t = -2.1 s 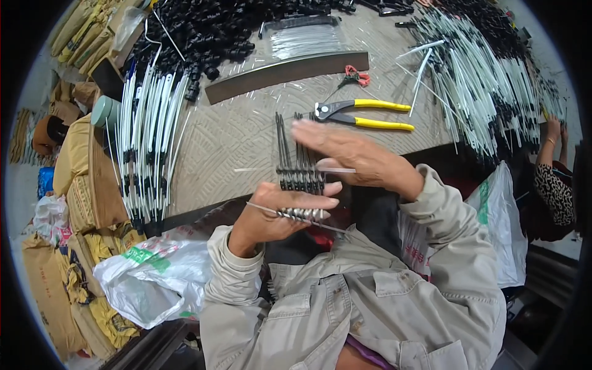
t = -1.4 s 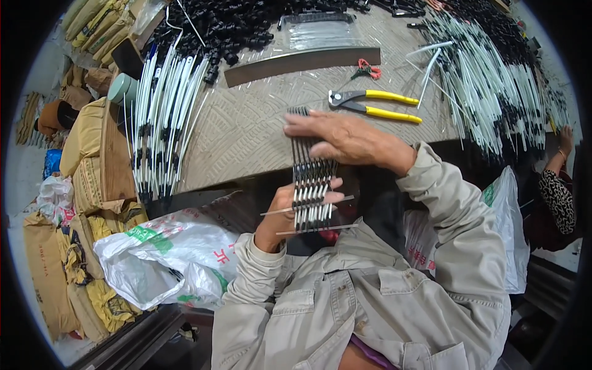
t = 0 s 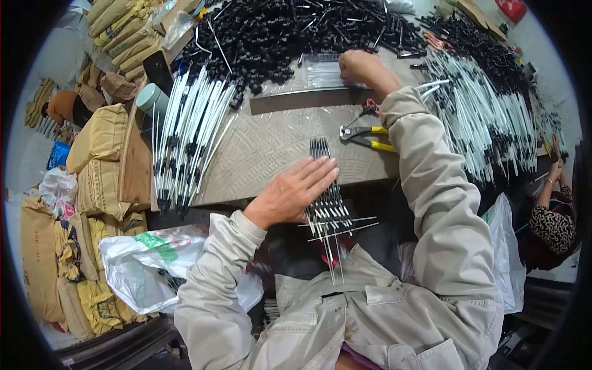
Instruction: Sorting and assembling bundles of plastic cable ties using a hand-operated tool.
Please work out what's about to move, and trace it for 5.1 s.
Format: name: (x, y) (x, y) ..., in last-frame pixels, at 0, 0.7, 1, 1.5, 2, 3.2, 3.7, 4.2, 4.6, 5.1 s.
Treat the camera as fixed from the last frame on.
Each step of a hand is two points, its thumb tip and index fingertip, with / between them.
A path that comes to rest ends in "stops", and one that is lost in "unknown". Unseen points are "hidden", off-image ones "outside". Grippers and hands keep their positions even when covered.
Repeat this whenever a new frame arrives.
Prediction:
right hand: (344, 73)/(345, 68) (337, 72)/(333, 69) (354, 150)/(346, 143) (363, 145)/(357, 137) (370, 145)/(356, 138) (369, 144)/(357, 137) (354, 142)/(348, 139) (353, 141)/(345, 137) (354, 141)/(344, 139) (349, 142)/(340, 138)

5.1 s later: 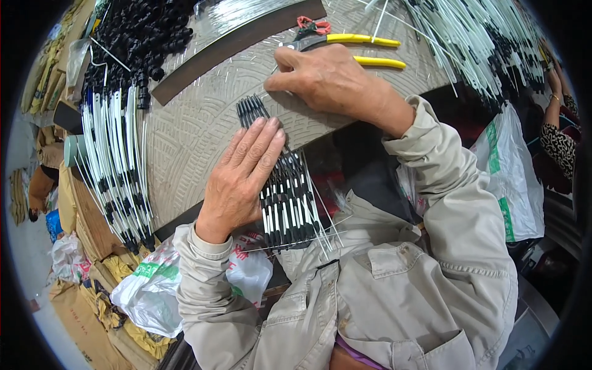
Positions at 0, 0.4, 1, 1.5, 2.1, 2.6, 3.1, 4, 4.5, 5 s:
bundle of black and white ribs: (281, 180) (284, 179) (285, 176) (291, 174) (293, 175) (297, 175) (297, 175) (298, 174) (298, 170) (320, 151)
left hand: (266, 180)/(281, 131) (268, 179)/(280, 128) (266, 181)/(284, 132) (274, 187)/(289, 132) (282, 192)/(296, 136) (278, 187)/(297, 141) unknown
right hand: (292, 84)/(277, 83) (291, 85)/(275, 81) (289, 87)/(275, 84) (287, 82)/(270, 82) (285, 84)/(267, 84) (285, 88)/(249, 89) (288, 97)/(254, 91) (282, 88)/(261, 84) (284, 83)/(273, 75) (356, 181)/(344, 176)

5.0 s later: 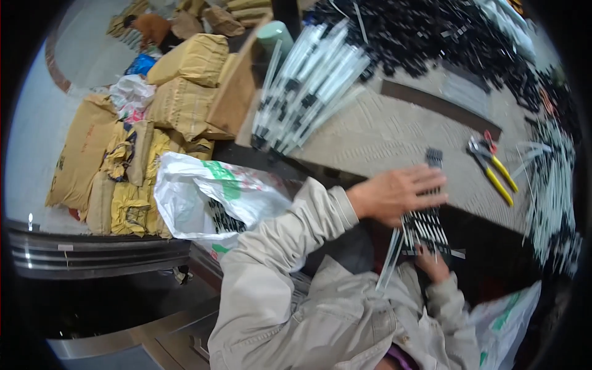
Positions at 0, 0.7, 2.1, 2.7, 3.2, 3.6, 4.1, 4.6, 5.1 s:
bundle of black and white ribs: (426, 213) (422, 208) (422, 203) (426, 197) (429, 198) (440, 200) (429, 249) (438, 253) (448, 252)
left hand: (415, 219)/(445, 198) (412, 207)/(444, 195) (429, 221)/(437, 180) (422, 217)/(446, 191) (423, 214)/(437, 189) (428, 219)/(443, 193) (416, 270)/(419, 255) (353, 68)/(352, 66) (439, 184)/(439, 170)
right hand: (417, 254)/(414, 244) (398, 252)/(396, 240) (443, 222)/(453, 209) (397, 257)/(440, 229) (418, 224)/(445, 172) (423, 220)/(426, 193) (433, 231)/(429, 223) (435, 239)/(428, 233) (442, 246)/(436, 238)

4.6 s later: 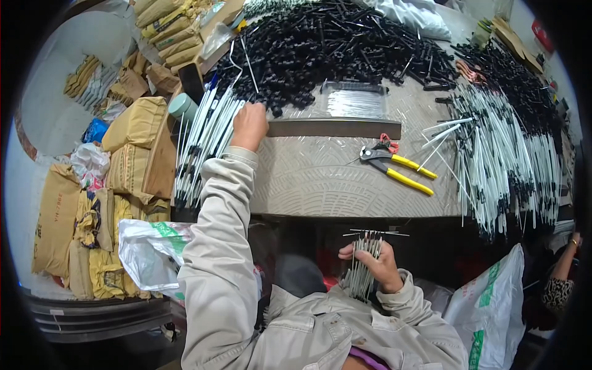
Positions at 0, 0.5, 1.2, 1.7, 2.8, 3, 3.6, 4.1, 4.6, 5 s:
bundle of black and white ribs: (364, 264) (372, 261) (358, 270) (355, 270) (356, 270) (357, 270) (357, 273) stops
black plastic round hub: hidden (333, 211) (327, 237) (322, 236) (330, 238) (333, 239) (339, 246) (334, 249) (333, 252) (328, 257)
left hand: (258, 117)/(258, 116) (323, 205)/(329, 191) (311, 230)/(329, 223) (307, 229)/(324, 221) (332, 249)/(327, 226) (333, 252)/(325, 227) (339, 261)/(336, 233) (332, 258)/(330, 237) (331, 261)/(331, 242) (325, 266)/(329, 245)
right hand: (357, 252)/(350, 248) (362, 257)/(356, 251) (345, 265)/(343, 244) (342, 265)/(337, 251) (343, 268)/(341, 249) (344, 268)/(342, 250) (343, 273)/(346, 259) (341, 274)/(342, 257) (341, 274)/(347, 257) (343, 273)/(347, 262)

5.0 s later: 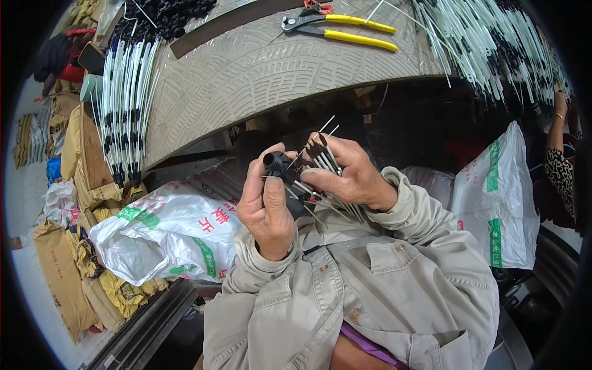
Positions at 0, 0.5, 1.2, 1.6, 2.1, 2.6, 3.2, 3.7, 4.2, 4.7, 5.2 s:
bundle of black and white ribs: (324, 178) (333, 183) (335, 193) (327, 189) (357, 225) (320, 198) (305, 175) (306, 169) (308, 170) (307, 172) (310, 167)
black plastic round hub: (276, 164) (292, 177) (294, 202) (293, 197) (297, 187) (301, 176) (258, 169) (256, 169) (264, 169) (257, 176) (248, 171)
left hand: (274, 177)/(273, 148) (290, 189)/(297, 159) (285, 209)/(300, 183) (288, 207)/(298, 182) (343, 236)/(357, 199) (313, 195)/(293, 163) (265, 178)/(246, 152) (262, 179)/(250, 152) (276, 180)/(258, 153) (271, 182)/(256, 156) (256, 175)/(245, 151)
right hand: (305, 179)/(306, 162) (314, 188)/(314, 162) (316, 211)/(316, 195) (319, 208)/(307, 187) (363, 226)/(370, 206) (311, 222)/(322, 168) (290, 180)/(298, 165) (294, 178)/(296, 160) (299, 187)/(287, 162) (294, 201)/(289, 150) (295, 189)/(291, 162)

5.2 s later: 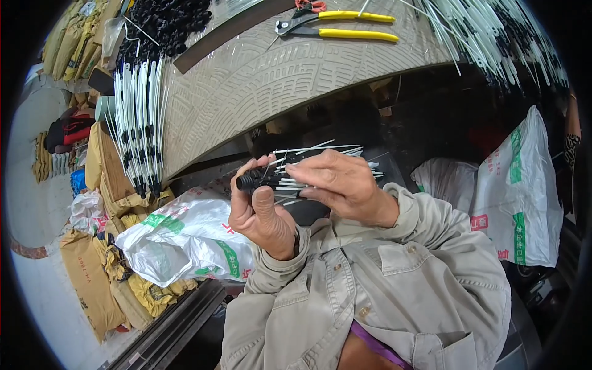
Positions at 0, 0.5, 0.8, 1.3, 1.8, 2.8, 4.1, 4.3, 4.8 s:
bundle of black and white ribs: (314, 173) (305, 182) (312, 171) (317, 175) (312, 186) (248, 215) (232, 221) (238, 226) (245, 239)
black plastic round hub: (253, 180) (253, 179) (261, 190) (258, 193) (262, 197) (193, 242) (228, 218) (235, 222) (240, 247)
yellow-handled cutting pliers: (328, 25) (328, 25) (328, 25) (328, 25) (328, 25) (325, 27) (269, 179) (271, 180) (293, 234)
left hand: (259, 185)/(251, 161) (255, 189)/(252, 161) (271, 195)/(257, 161) (256, 207)/(258, 167) (272, 203)/(263, 172) (218, 215)/(194, 219) (243, 213)/(218, 207) (251, 217)/(224, 210) (286, 266)/(258, 224)
right hand: (302, 195)/(293, 169) (300, 175)/(282, 161) (308, 187)/(297, 171) (304, 187)/(302, 177) (303, 196)/(302, 183) (345, 39)/(355, 28) (269, 149)/(239, 160) (292, 175)/(267, 167) (344, 249)/(295, 208)

